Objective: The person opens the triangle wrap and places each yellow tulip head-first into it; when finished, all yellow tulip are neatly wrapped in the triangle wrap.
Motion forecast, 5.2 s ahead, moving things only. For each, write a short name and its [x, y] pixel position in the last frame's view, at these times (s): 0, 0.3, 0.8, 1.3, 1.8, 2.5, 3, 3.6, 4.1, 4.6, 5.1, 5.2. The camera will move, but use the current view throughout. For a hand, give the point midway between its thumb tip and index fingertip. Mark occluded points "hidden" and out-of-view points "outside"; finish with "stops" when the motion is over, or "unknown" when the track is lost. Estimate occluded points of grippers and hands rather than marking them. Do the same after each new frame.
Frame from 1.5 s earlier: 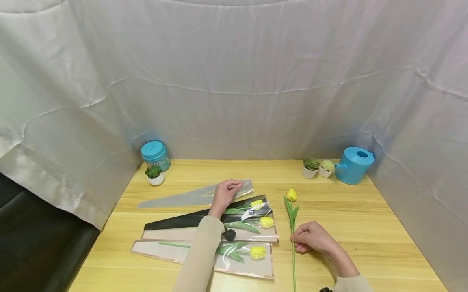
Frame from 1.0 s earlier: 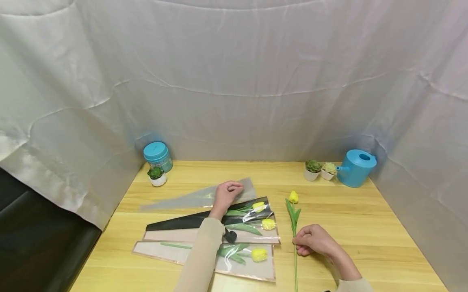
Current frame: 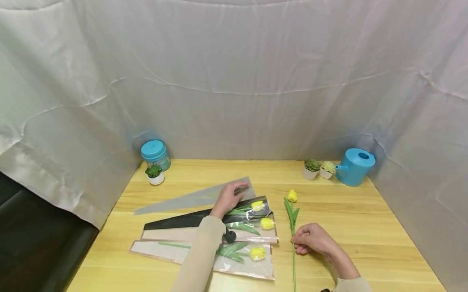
yellow tulip: [293, 233] [293, 233] [293, 233] [293, 233] [293, 233] [293, 233] [294, 232] [293, 233] [296, 230] [303, 219] [308, 206] [311, 202]
right hand: [293, 241] [293, 241] [293, 241] [293, 240] [293, 241] [293, 241] [293, 241] [292, 241] [296, 235] [303, 221] [308, 205] [310, 200]

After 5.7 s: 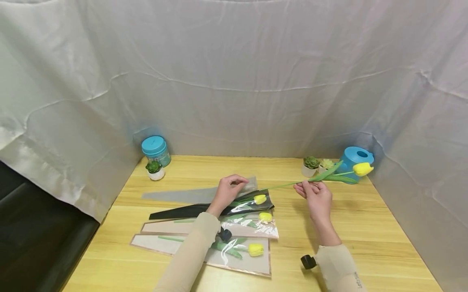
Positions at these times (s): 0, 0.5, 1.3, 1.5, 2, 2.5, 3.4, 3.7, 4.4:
yellow tulip: [307, 182] [286, 183] [266, 187] [266, 187] [263, 192] [262, 191] [261, 194] [261, 194] [254, 194]
left hand: [249, 183] [252, 184] [258, 184] [259, 185] [257, 187] stops
right hand: [305, 181] [286, 183] [266, 187] [265, 188] [268, 193] [300, 178] [296, 194] [298, 194] [287, 190]

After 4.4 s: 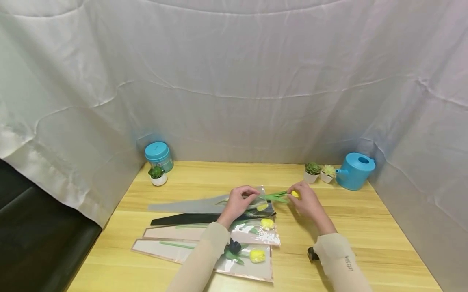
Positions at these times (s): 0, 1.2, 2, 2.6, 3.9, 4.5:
yellow tulip: [256, 199] [241, 201] [234, 202] [230, 203] stops
right hand: [289, 195] [280, 190] [273, 192] [269, 197] stops

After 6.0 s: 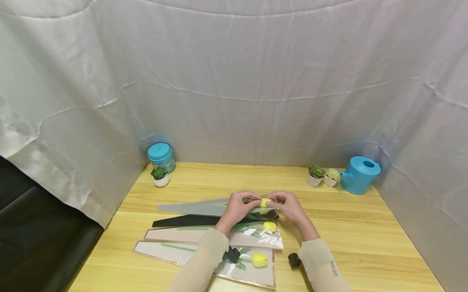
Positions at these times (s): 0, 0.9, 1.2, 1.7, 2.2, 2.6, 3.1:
right hand: [266, 200] [277, 192] [277, 192] [276, 194] [274, 194] stops

